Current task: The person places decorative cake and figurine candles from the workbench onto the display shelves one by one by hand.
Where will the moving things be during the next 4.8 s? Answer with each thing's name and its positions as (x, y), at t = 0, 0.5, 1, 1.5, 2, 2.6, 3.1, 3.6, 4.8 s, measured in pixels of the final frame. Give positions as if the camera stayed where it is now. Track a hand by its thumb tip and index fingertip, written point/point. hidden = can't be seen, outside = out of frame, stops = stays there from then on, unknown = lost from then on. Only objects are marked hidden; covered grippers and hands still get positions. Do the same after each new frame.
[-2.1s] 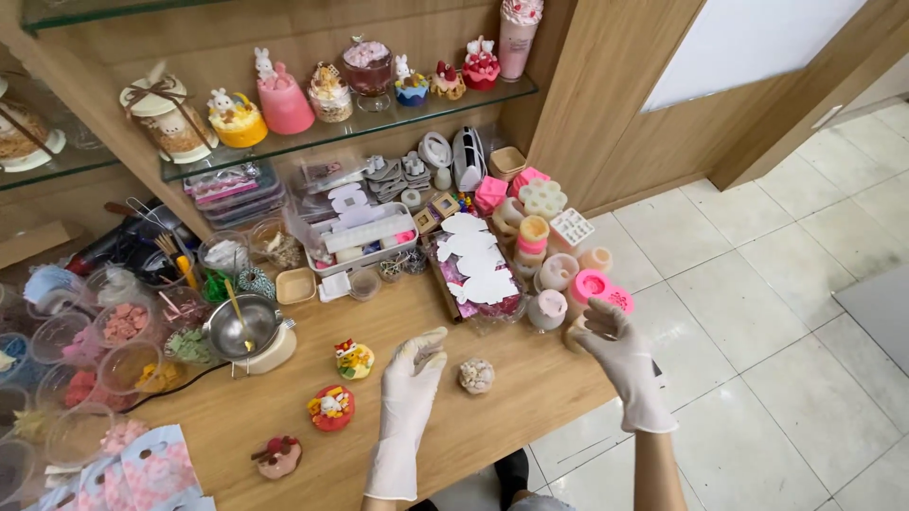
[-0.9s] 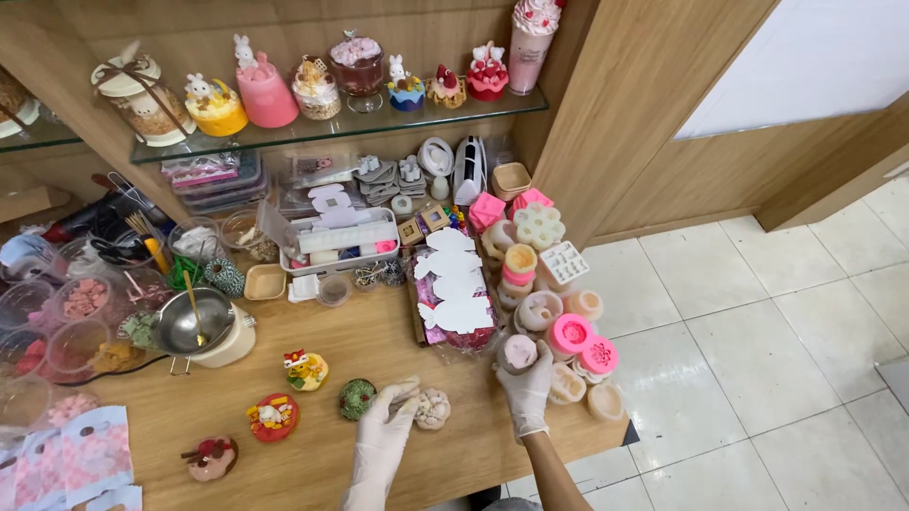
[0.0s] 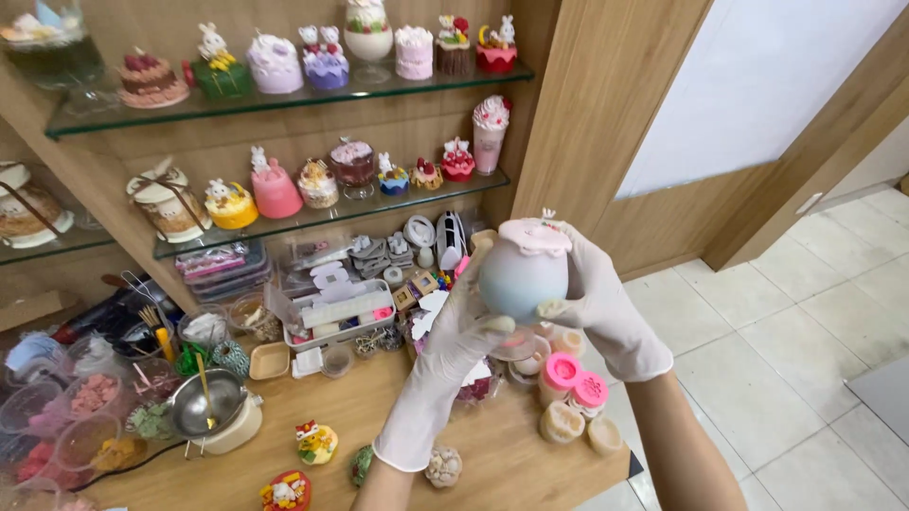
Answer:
blue and pink goblet candle: (524, 271) (351, 171) outside outside outside outside outside outside outside
left hand: (514, 334)/(487, 247) (400, 257)/(291, 134) (165, 86)/outside outside outside outside outside outside outside
right hand: (536, 308)/(523, 223) (412, 191)/(374, 116) (112, 114)/outside outside outside outside outside outside outside

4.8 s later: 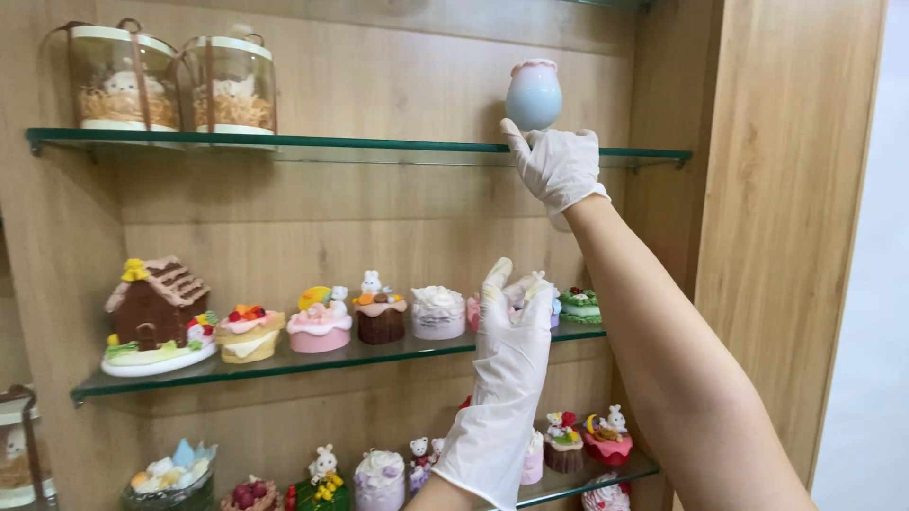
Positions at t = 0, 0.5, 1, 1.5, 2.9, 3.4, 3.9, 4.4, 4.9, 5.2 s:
blue and pink goblet candle: (534, 97) (625, 98) (651, 99) (656, 98) (656, 102) (684, 105) (684, 105) hidden hidden hidden
left hand: (548, 294)/(509, 264) (638, 290)/(610, 257) (636, 227)/(620, 207) (548, 191)/(531, 113) (486, 206)/(493, 119) (511, 233)/(504, 171) (569, 507)/(563, 487) outside outside outside
right hand: (507, 130)/(526, 163) (598, 130)/(613, 156) (613, 120)/(630, 163) (616, 120)/(630, 164) (618, 124)/(629, 160) (644, 146)/(650, 137) (617, 379)/(608, 370) outside outside outside

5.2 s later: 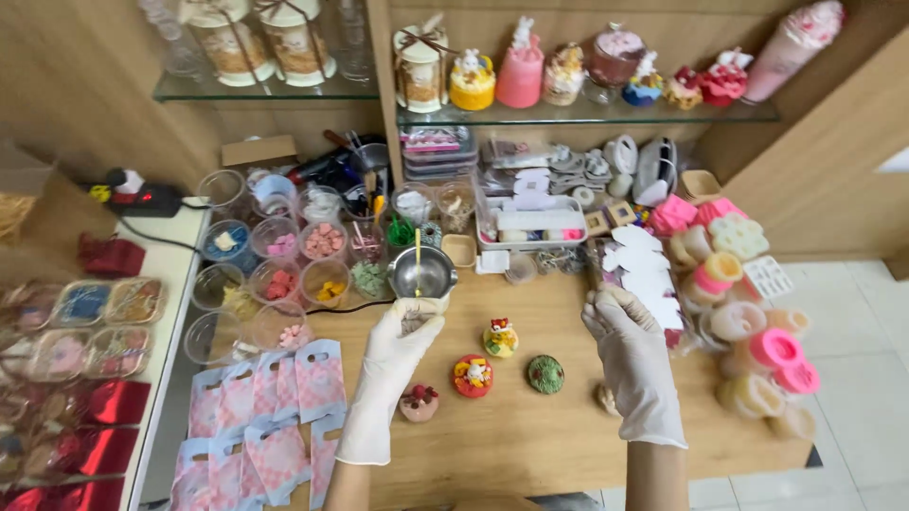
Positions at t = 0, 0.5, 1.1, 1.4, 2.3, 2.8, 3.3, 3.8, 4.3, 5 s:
beige bunny cake candle: (606, 397) (606, 397) (606, 397) (606, 397) (648, 333) (673, 304) (674, 252) (670, 215) outside hidden
left hand: (439, 323)/(437, 310) (455, 337)/(461, 312) (491, 332)/(490, 306) (508, 348)/(502, 325) (586, 333)/(590, 325) (645, 287)/(670, 280) (639, 227)/(667, 221) (625, 195)/(656, 184) outside outside
right hand: (605, 300)/(604, 290) (684, 394)/(688, 381) (617, 437)/(654, 384) (593, 420)/(628, 379) (638, 347)/(673, 300) (649, 328)/(732, 276) (642, 286)/(737, 236) (636, 250)/(722, 209) outside unknown

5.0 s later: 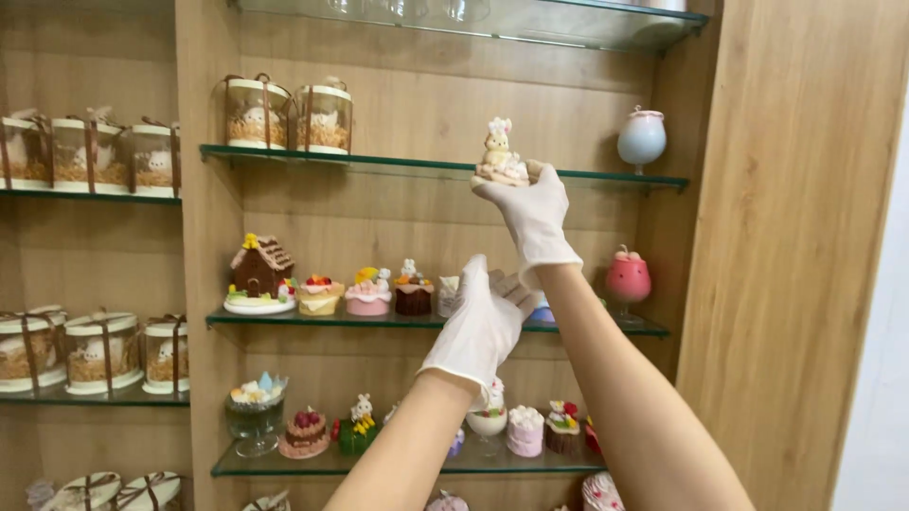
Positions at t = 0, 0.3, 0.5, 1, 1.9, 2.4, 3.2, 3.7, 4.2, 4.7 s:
beige bunny cake candle: (500, 160) (426, 121) (410, 128) (388, 128) (385, 131) (391, 134) (392, 129) hidden hidden hidden
left hand: (476, 257)/(505, 265) (430, 216)/(456, 231) (411, 222)/(435, 236) (408, 238)/(429, 250) (407, 241)/(427, 252) (403, 247)/(423, 257) (389, 385)/(407, 365) outside outside outside
right hand: (475, 181)/(520, 166) (407, 141)/(454, 125) (396, 148)/(437, 140) (390, 143)/(414, 152) (384, 145)/(411, 146) (393, 144)/(430, 136) (454, 389)/(456, 376) outside outside outside

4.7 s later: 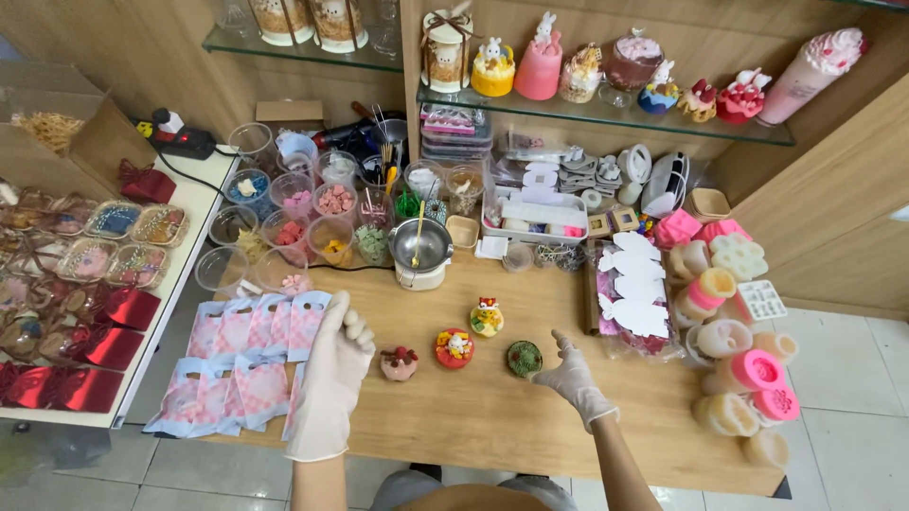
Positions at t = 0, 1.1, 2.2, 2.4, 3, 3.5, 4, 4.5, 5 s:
green frosted cupcake candle: (524, 358) (569, 293) (651, 205) (662, 182) (657, 151) (711, 111) outside outside outside
left hand: (341, 300)/(343, 306) (526, 273)/(544, 275) (635, 191)/(659, 181) (651, 143)/(676, 150) (687, 87)/(704, 127) (697, 71)/(718, 82) outside outside outside
right hand: (530, 375)/(554, 332) (600, 330)/(586, 248) (702, 257)/(733, 151) (719, 234)/(751, 126) (725, 179)/(781, 78) (708, 103)/(876, 42) (771, 24)/outside outside outside

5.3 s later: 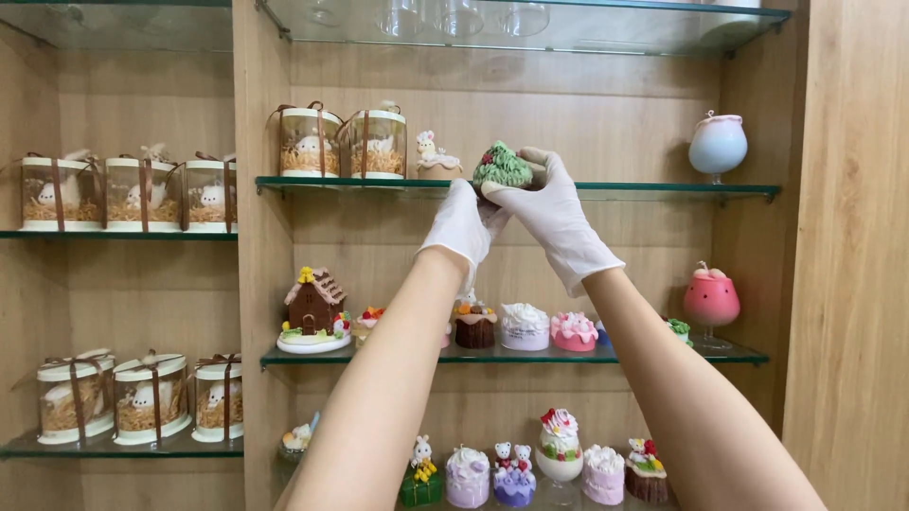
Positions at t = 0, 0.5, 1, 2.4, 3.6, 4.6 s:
green frosted cupcake candle: (501, 170) (490, 152) (488, 158) (486, 167) hidden hidden
left hand: (466, 183)/(490, 185) (467, 205)/(494, 223) (472, 216)/(499, 234) (445, 257)/(471, 264) outside outside
right hand: (491, 186)/(520, 153) (473, 162)/(513, 136) (475, 161)/(506, 154) (532, 184)/(540, 163) outside outside

